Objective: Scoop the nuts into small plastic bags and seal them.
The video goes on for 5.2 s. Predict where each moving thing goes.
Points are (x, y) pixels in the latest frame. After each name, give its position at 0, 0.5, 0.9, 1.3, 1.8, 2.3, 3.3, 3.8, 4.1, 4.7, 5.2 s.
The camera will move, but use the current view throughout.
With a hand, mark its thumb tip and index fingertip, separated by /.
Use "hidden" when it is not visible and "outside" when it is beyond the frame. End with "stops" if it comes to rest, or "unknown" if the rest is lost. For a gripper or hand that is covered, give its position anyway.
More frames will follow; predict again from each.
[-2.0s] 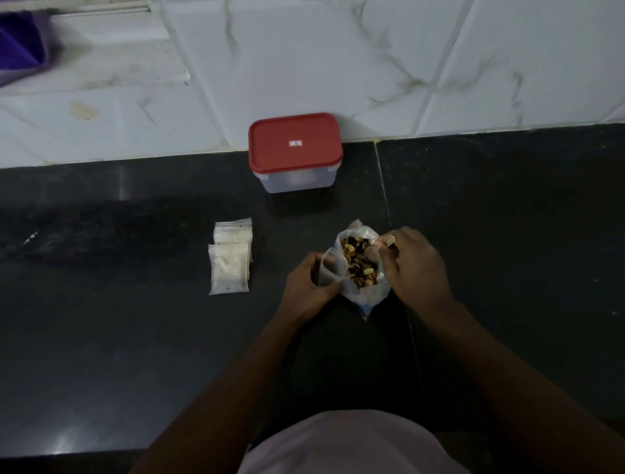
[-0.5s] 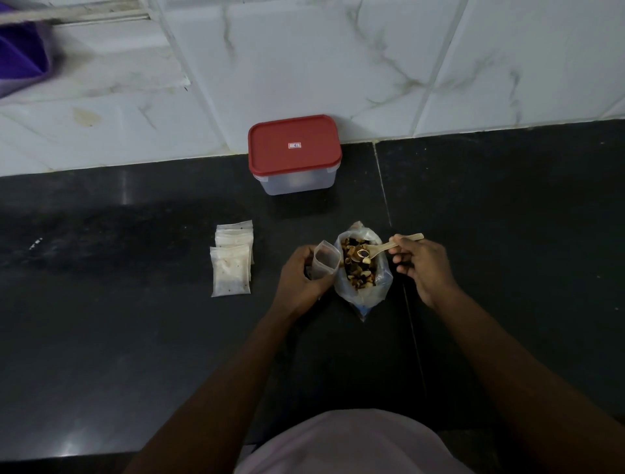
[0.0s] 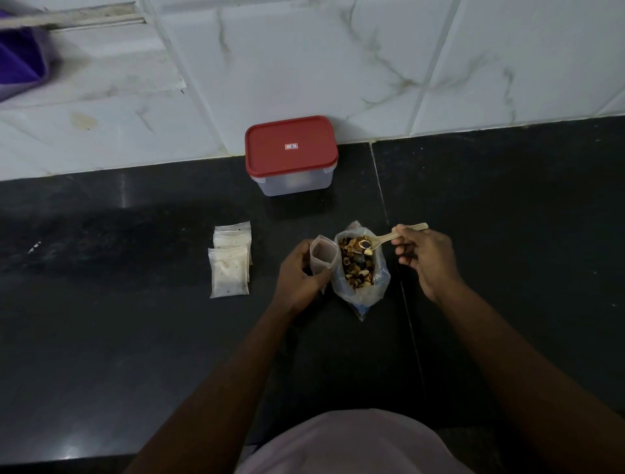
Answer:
small wooden spoon: (393, 236) (374, 218) (349, 240) (353, 241) (381, 241) (366, 253) (382, 251) (376, 258) (378, 258) (392, 249) (352, 259)
small clear zip bag: (323, 257) (327, 252) (326, 255) (323, 260) (300, 262) (304, 271) (318, 276) (323, 278) (322, 279) (317, 270) (320, 273)
left hand: (329, 269)/(326, 244) (332, 266)/(331, 239) (341, 265)/(334, 239) (336, 268)/(334, 244) (314, 267)/(311, 250) (318, 281)/(315, 256) (331, 293)/(328, 263) (337, 296)/(332, 270) (337, 297)/(330, 272) (332, 283)/(328, 259) (335, 286)/(328, 259)
right hand: (400, 229)/(393, 231) (383, 210)/(374, 213) (350, 243)/(344, 231) (361, 246)/(354, 234) (385, 241)/(385, 231) (366, 261)/(362, 250) (385, 252)/(382, 244) (378, 257)/(376, 255) (381, 259)/(379, 257) (398, 248)/(396, 247) (355, 258)/(355, 253)

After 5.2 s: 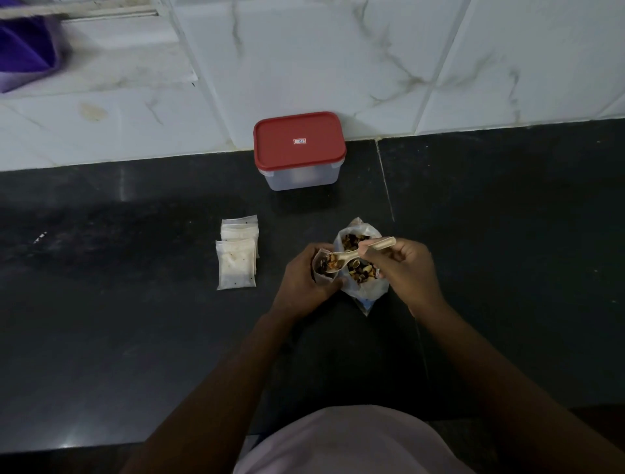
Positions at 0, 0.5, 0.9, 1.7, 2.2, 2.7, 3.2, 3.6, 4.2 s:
small wooden spoon: (360, 252) (353, 262) (393, 237) (386, 239) (377, 250) (381, 255) (381, 254) (388, 247) (369, 241)
left hand: (343, 279)/(336, 252) (343, 281)/(336, 258) (340, 281)/(334, 256) (342, 284)/(335, 260) (341, 284)/(334, 262) (343, 284)/(337, 265) (342, 285)/(337, 267) (340, 276)/(335, 261) (346, 276)/(335, 256)
right hand: (364, 251)/(363, 246) (359, 271)/(356, 255) (399, 239)/(400, 229) (386, 233)/(387, 232) (377, 242)/(378, 246) (385, 245)/(378, 252) (385, 247)/(378, 251) (396, 241)/(387, 244) (378, 232)/(370, 238)

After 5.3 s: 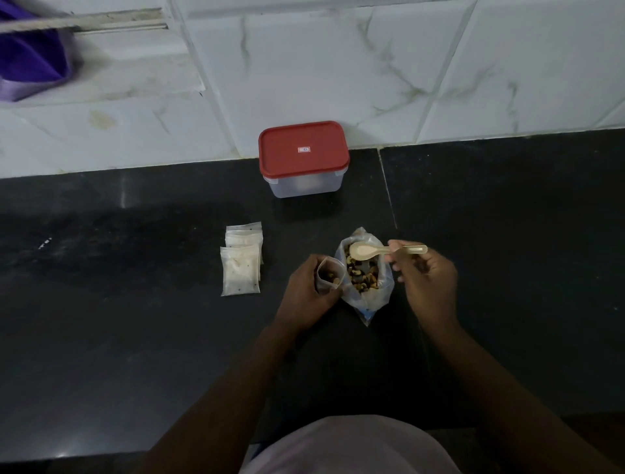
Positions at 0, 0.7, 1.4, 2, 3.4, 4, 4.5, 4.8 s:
small wooden spoon: (389, 250) (381, 256) (389, 258) (361, 258) (386, 252) (374, 252) (372, 259) (366, 264)
right hand: (398, 248)/(394, 243) (382, 256)/(383, 254) (397, 254)/(390, 254) (369, 249)/(363, 255) (393, 247)/(388, 246) (375, 259)/(370, 246) (376, 267)/(370, 255) (368, 274)/(362, 260)

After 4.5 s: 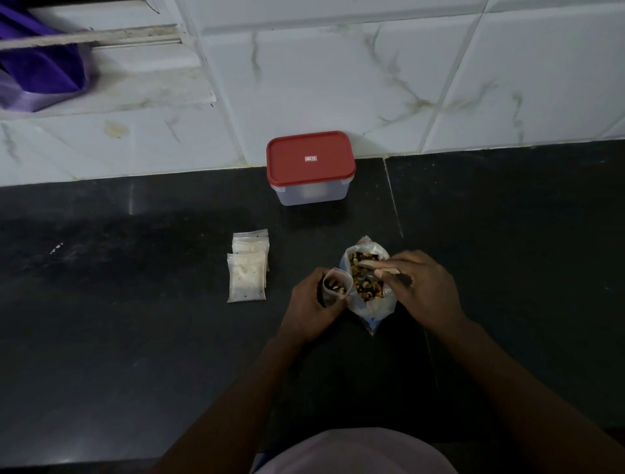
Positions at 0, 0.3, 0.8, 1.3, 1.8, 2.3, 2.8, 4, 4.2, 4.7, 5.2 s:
small wooden spoon: (379, 267) (372, 272) (381, 272) (382, 273) (386, 276) (391, 263) (362, 283) (376, 280) hidden hidden hidden
small clear zip bag: (337, 285) (337, 285) (336, 284) (336, 285) (335, 285) (334, 284) (333, 285) (330, 300) (328, 298) (331, 292) (312, 290)
left hand: (349, 296)/(343, 276) (350, 296)/(344, 277) (346, 299)/(342, 278) (344, 301)/(339, 279) (343, 302)/(339, 280) (346, 296)/(342, 277) (348, 292)/(343, 275) (335, 290)/(335, 287) (336, 284)/(334, 282) (328, 275)/(330, 281) (316, 273)/(320, 278)
right hand: (382, 275)/(376, 263) (374, 282)/(368, 268) (382, 277)/(379, 268) (386, 271)/(380, 267) (393, 272)/(386, 274) (401, 260)/(394, 261) (367, 293)/(361, 280) (363, 288)/(362, 268) (346, 293)/(345, 273) (351, 268)/(347, 268) (328, 273)/(329, 271)

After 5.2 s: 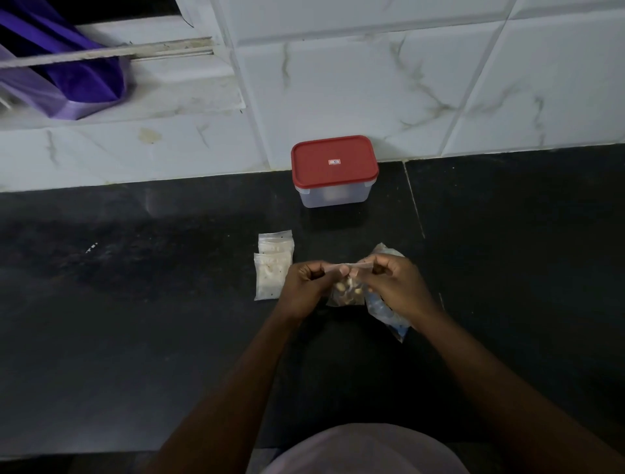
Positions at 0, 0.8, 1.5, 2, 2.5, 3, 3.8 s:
small clear zip bag: (347, 284) (331, 268) (327, 250) (327, 248) (326, 245) stops
small clear zip bag: (271, 276) (271, 276) (271, 276) (271, 276) (271, 276) (274, 274) (318, 260)
left hand: (343, 271)/(346, 276) (320, 256)/(328, 257) (309, 239)/(313, 238) (304, 238)/(307, 231) (292, 253)/(291, 244) (274, 271)/(253, 257) (336, 261)/(305, 230)
right hand: (354, 271)/(355, 269) (346, 252)/(342, 253) (336, 235)/(337, 235) (344, 240)/(342, 228) (332, 246)/(326, 237) (288, 277)/(289, 266) (339, 256)/(329, 257)

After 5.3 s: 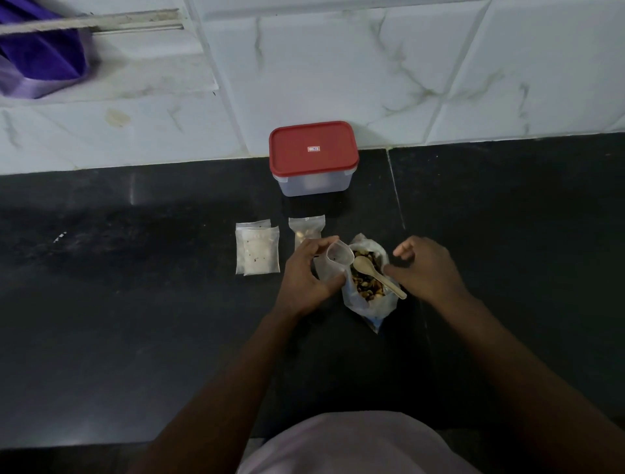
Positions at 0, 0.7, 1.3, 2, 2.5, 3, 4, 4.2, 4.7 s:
small wooden spoon: (379, 277) (378, 266) (381, 264) (376, 263) (381, 264) (383, 269) (384, 263) (384, 265) (394, 258)
small clear zip bag: (334, 263) (347, 270) (345, 280) (340, 280) (335, 279) (331, 279) (334, 282) (337, 281) (335, 268)
left hand: (345, 272)/(335, 237) (347, 284)/(339, 253) (351, 290)/(339, 268) (350, 291)/(339, 267) (354, 292)/(336, 266) (356, 292)/(336, 266) (347, 299)/(335, 272) (348, 300)/(337, 273) (348, 284)/(335, 261)
right hand: (383, 267)/(394, 256) (384, 273)/(382, 265) (388, 276)/(382, 263) (384, 278)/(378, 263) (391, 275)/(384, 261) (389, 277)/(384, 266) (397, 255)/(390, 254) (397, 256)/(388, 257) (411, 250)/(402, 251)

